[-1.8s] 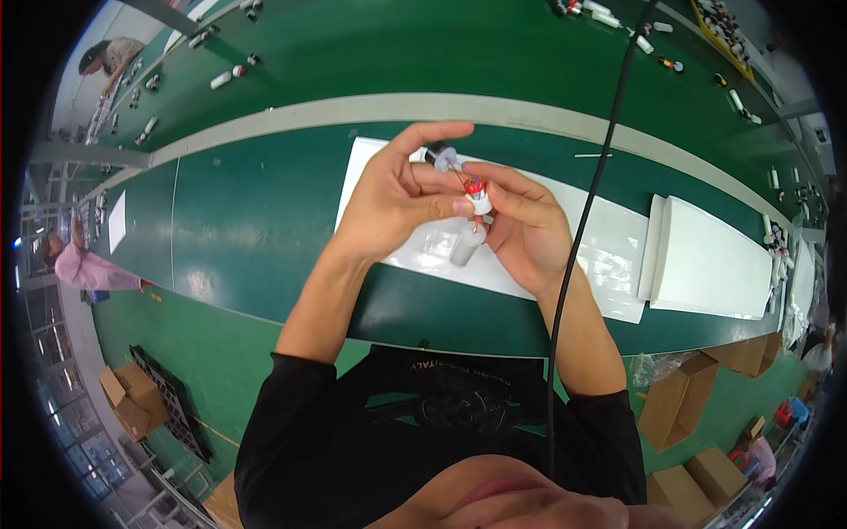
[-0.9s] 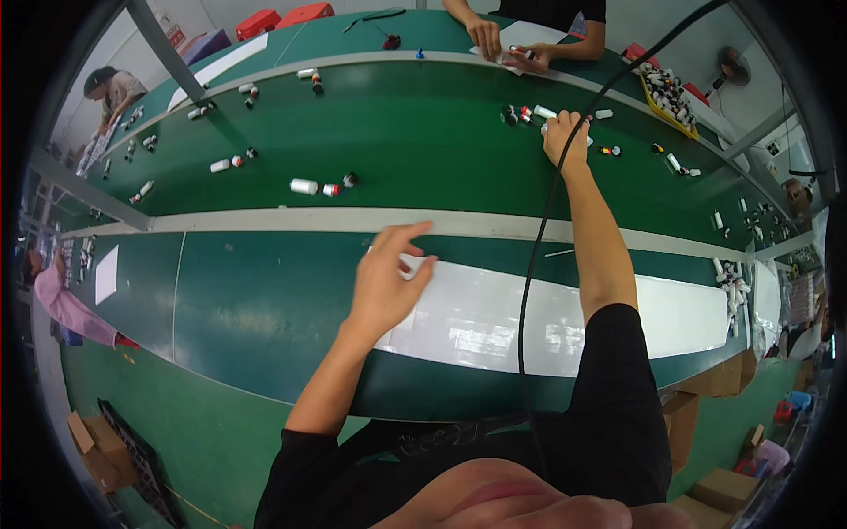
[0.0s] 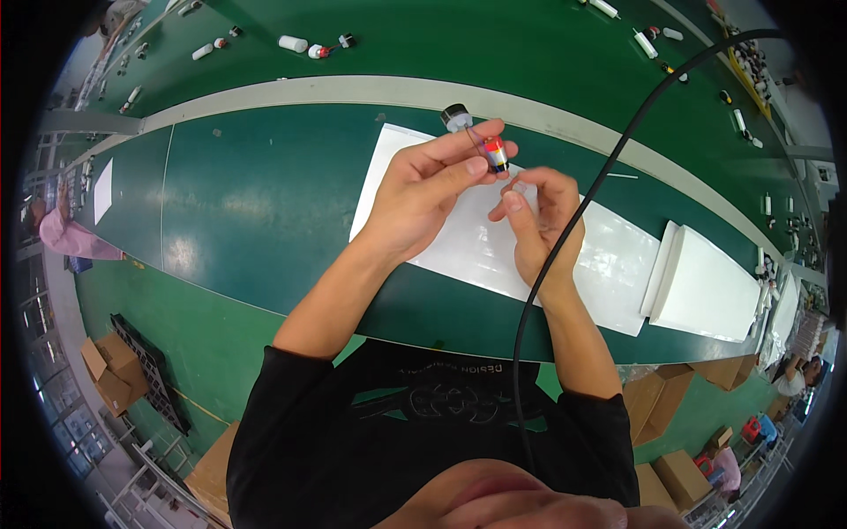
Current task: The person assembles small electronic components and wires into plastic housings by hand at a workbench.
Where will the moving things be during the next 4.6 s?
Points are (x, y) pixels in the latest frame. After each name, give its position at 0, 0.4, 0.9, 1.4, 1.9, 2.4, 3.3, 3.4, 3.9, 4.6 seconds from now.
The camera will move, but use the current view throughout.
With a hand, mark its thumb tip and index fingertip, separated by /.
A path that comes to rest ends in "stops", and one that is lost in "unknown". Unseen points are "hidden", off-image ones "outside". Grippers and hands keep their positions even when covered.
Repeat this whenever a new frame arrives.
wired battery assembly with white cylinder: (496, 155) (511, 163) (490, 168) (484, 181) (312, 238) (353, 308) (438, 286) (437, 284) (498, 274) (599, 208)
small white adhesive strip: hidden hidden hidden hidden hidden hidden hidden (486, 224) (528, 239) (591, 204)
left hand: (479, 155)/(496, 127) (495, 173)/(502, 149) (482, 155)/(489, 151) (485, 175)/(489, 164) (325, 222)/(329, 205) (383, 305)/(378, 287) (459, 272)/(464, 259) (457, 270)/(463, 257) (515, 255)/(521, 241) (573, 194)/(575, 189)
right hand: (503, 200)/(522, 174) (513, 187)/(526, 175) (503, 187)/(508, 172) (508, 197)/(510, 177) (445, 269)/(434, 251) (437, 243)/(435, 228) (490, 223)/(491, 219) (502, 216)/(500, 212) (530, 255)/(535, 245) (588, 217)/(593, 193)

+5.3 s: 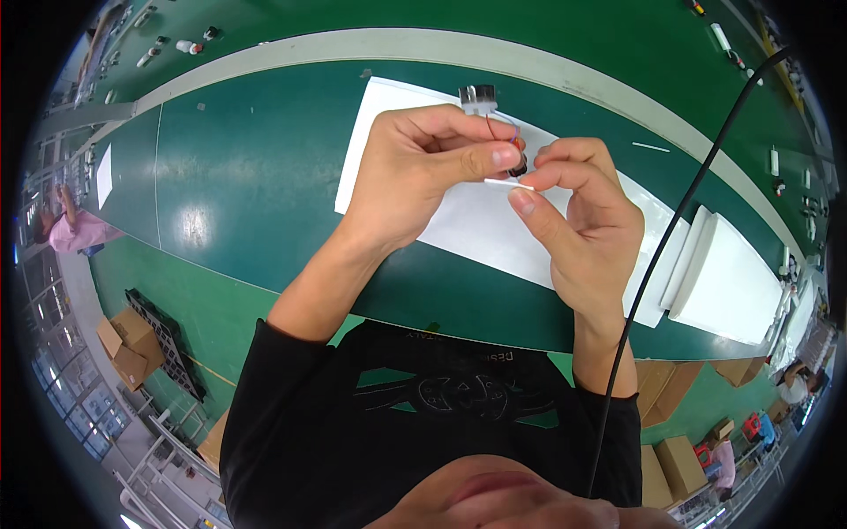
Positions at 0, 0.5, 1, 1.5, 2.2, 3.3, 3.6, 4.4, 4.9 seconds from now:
wired battery assembly with white cylinder: (513, 159) (518, 166) (500, 217) (357, 10) (232, 27) stops
wired battery assembly with white cylinder: outside outside outside outside (494, 78) (543, 157) (535, 157) (392, 205) (389, 200)
small white adhesive strip: (508, 184) (523, 175) (517, 238) hidden hidden hidden hidden hidden hidden
left hand: (496, 149)/(504, 131) (506, 191)/(512, 153) (496, 244)/(507, 187) (342, 39)/(330, 22) (466, 99)/(497, 101) (521, 166)/(531, 138) (516, 167)/(528, 141) (363, 189)/(378, 177) (360, 182)/(377, 178)
right hand: (512, 201)/(525, 183) (527, 190)/(539, 170) (522, 218)/(515, 188) outside (512, 109)/(522, 81) (537, 192)/(546, 168) (540, 204)/(537, 175) (407, 202)/(413, 186) (430, 169)/(443, 156)

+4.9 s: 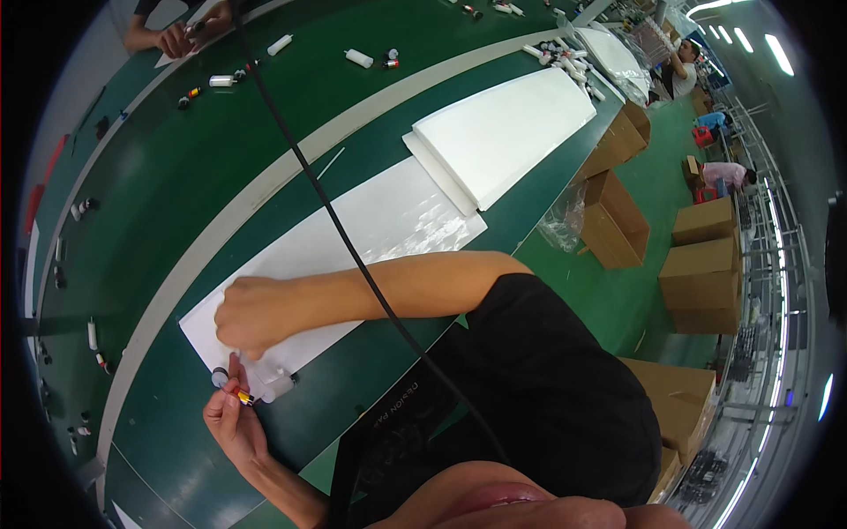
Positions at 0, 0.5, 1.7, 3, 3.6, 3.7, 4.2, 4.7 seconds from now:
wired battery assembly with white cylinder: (242, 394) (258, 412) (240, 280) (253, 289) (102, 334) stops
wired battery assembly with white cylinder: (377, 61) (377, 61) (377, 61) (377, 61) (295, 157) (282, 175) (234, 262) (232, 261)
small white adhesive strip: hidden (271, 352) (271, 282) (265, 288) hidden hidden hidden hidden
left hand: (227, 399)/(234, 386) (261, 404)/(249, 389) (222, 284)/(225, 267) (257, 301)/(239, 280) (222, 308)/(203, 288) (242, 300)/(227, 276) (232, 252)/(247, 228) (237, 265)/(230, 243)
right hand: (252, 349)/(250, 333) (285, 350)/(273, 343) (287, 286)/(274, 269) (285, 244)/(278, 237) (276, 94)/(302, 69) (286, 91)/(303, 72) (289, 242)/(290, 224) (288, 293)/(268, 259)

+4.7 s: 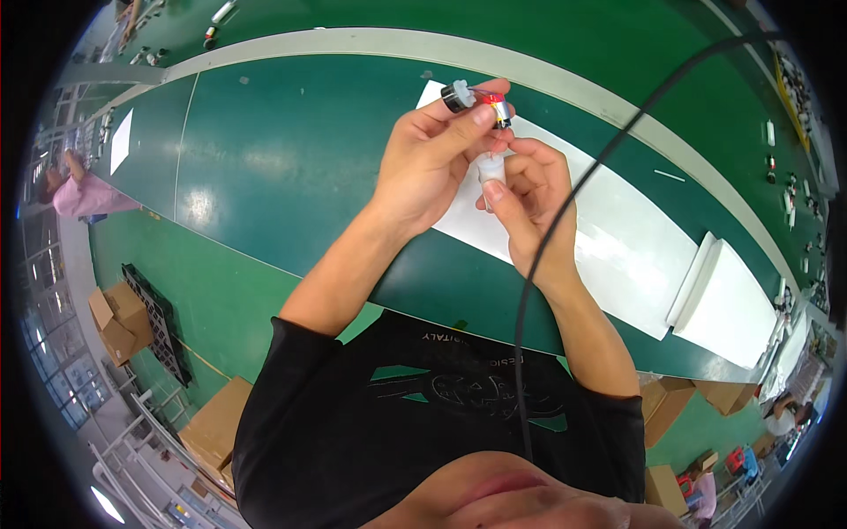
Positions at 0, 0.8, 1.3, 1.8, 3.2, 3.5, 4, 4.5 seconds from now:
wired battery assembly with white cylinder: (498, 114) (494, 145) (428, 126) (428, 196) (457, 158) (457, 156) (475, 181) (477, 162)
left hand: (483, 115)/(495, 89) (488, 134)/(495, 125) (433, 116)/(419, 79) (432, 182)/(426, 131) (459, 143)/(449, 104) (459, 149)/(452, 104) (480, 169)/(468, 120) (474, 150)/(475, 109)
right hand: (485, 193)/(506, 145) (522, 205)/(504, 163) (508, 181)/(511, 160) (479, 194)/(485, 188) (484, 190)/(495, 188) (495, 185)/(502, 182) (499, 192)/(499, 189) (537, 167)/(540, 160)

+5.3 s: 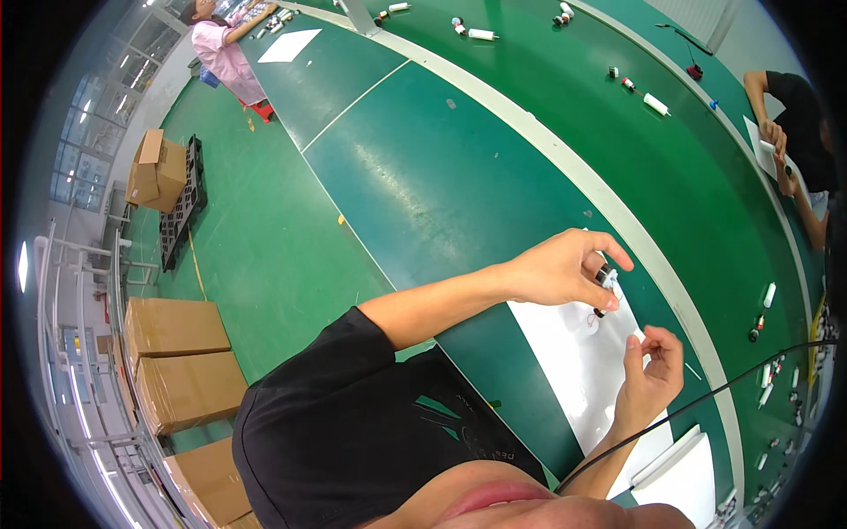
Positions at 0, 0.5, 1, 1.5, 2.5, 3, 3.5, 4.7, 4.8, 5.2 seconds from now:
wired battery assembly with white cylinder: (602, 302) (626, 295) (644, 339) (653, 347) (648, 335) (699, 243) stops
wired battery assembly with white cylinder: hidden hidden hidden hidden (749, 295) (750, 263) (731, 274) (664, 315) (666, 319) (662, 330)
small white adhesive strip: (629, 315) (639, 324) (633, 348) (649, 348) (649, 337) hidden hidden hidden hidden hidden
left hand: (613, 307)/(624, 268) (634, 291)/(645, 247) (647, 327)/(657, 293) (643, 340)/(658, 303) (599, 341)/(614, 298) (551, 352)/(576, 318) (568, 354)/(602, 326) (647, 292)/(656, 289) (645, 297)/(654, 289) (639, 310)/(648, 301)
right hand: (631, 338)/(643, 334) (642, 348)/(666, 340) (626, 357)/(670, 341) (639, 355)/(674, 346) (657, 337)/(656, 318) (749, 253)/(764, 260) (726, 285)/(734, 279) (599, 349)/(645, 320) (600, 346)/(643, 323) (619, 358)/(650, 338)

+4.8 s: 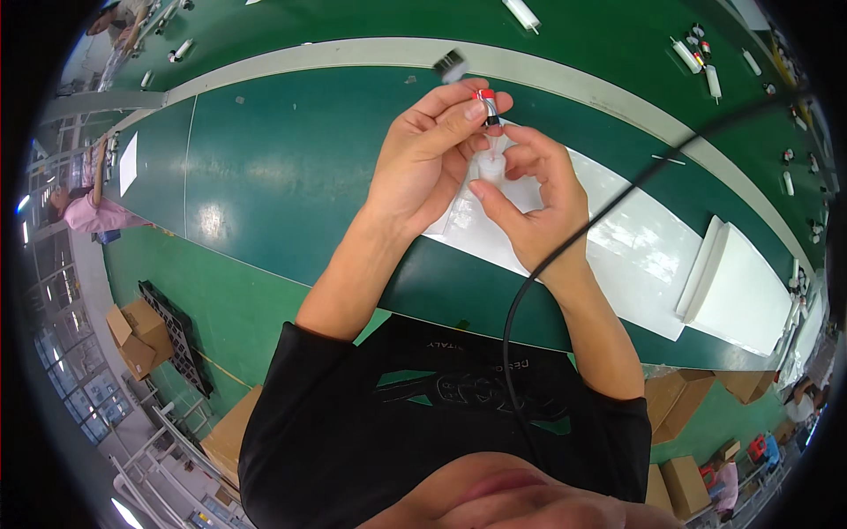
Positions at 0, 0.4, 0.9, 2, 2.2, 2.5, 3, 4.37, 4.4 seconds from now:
wired battery assembly with white cylinder: (488, 108) (493, 126) (464, 124) (402, 105) (395, 163) (428, 230) (447, 224) (467, 154) (487, 151)
long glossy white backing sheet: (569, 231) (569, 231) (569, 231) (535, 229) (536, 221) (550, 227) (561, 244) (584, 250) (584, 250)
left hand: (469, 105)/(485, 87) (477, 124)/(491, 104) (459, 112)/(461, 92) (405, 89)/(390, 58) (408, 149)/(402, 100) (454, 225)/(447, 158) (473, 211)/(466, 136) (486, 147)/(458, 68) (495, 141)/(466, 63)
right hand: (477, 192)/(506, 131) (510, 187)/(513, 142) (512, 178)/(515, 149) (495, 191)/(498, 183) (504, 191)/(511, 178) (511, 199)/(513, 187) (509, 200)/(514, 192) (500, 279)/(505, 263) (504, 292)/(506, 274)

